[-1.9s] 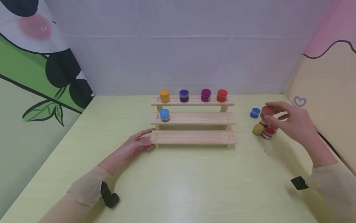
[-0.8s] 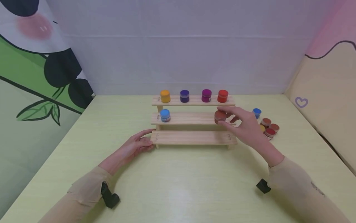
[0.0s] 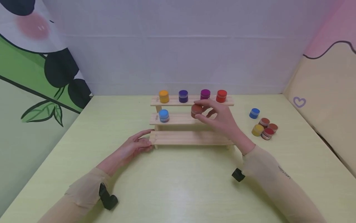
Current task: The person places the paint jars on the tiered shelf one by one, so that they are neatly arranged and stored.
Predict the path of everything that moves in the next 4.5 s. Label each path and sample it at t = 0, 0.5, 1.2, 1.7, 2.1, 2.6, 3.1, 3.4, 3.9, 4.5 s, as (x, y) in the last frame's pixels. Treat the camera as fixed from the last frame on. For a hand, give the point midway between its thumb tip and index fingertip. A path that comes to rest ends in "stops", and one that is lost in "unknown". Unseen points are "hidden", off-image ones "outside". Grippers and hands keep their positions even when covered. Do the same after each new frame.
brown paint jar: (196, 111) (188, 112) (184, 116) stops
right hand: (191, 110) (182, 111) (178, 113) stops

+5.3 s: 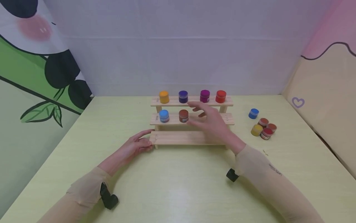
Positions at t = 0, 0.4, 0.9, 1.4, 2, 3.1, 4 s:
right hand: (182, 113) (191, 108) (208, 104) (226, 107) (249, 116) (260, 134) (257, 135)

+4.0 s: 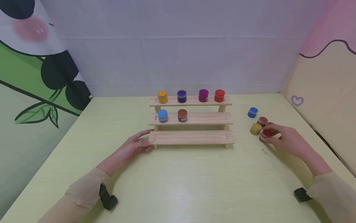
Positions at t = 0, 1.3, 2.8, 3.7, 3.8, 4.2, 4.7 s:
dark red paint jar: (265, 135) (245, 115) (210, 110) (205, 115) stops
right hand: (256, 135) (236, 116) (202, 108) (197, 113) stops

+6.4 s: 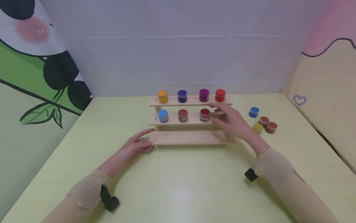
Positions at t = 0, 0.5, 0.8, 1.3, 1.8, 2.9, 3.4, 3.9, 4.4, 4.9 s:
mustard yellow paint jar: (258, 128) (258, 128) (258, 128) (258, 128) (258, 128) (257, 130) (256, 132) (256, 130) (253, 125) (246, 119)
right hand: (204, 112) (215, 109) (222, 107) (235, 106) (242, 109) (249, 126) (250, 129) (250, 128) (246, 123) (240, 118)

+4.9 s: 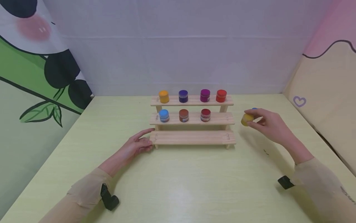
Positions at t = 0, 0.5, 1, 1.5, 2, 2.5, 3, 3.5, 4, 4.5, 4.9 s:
mustard yellow paint jar: (247, 120) (239, 115) (230, 115) (225, 113) (224, 114) stops
right hand: (240, 119) (233, 113) (225, 113) (218, 111) (217, 112) stops

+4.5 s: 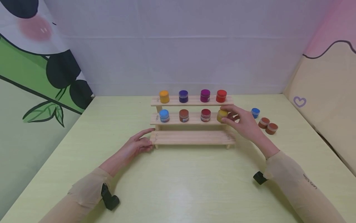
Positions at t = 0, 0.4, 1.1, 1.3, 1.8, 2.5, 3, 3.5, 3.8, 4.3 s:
right hand: (216, 114) (217, 115) (230, 112) (236, 110) (247, 108) (257, 112) (263, 116) (263, 121) (263, 123) (263, 126)

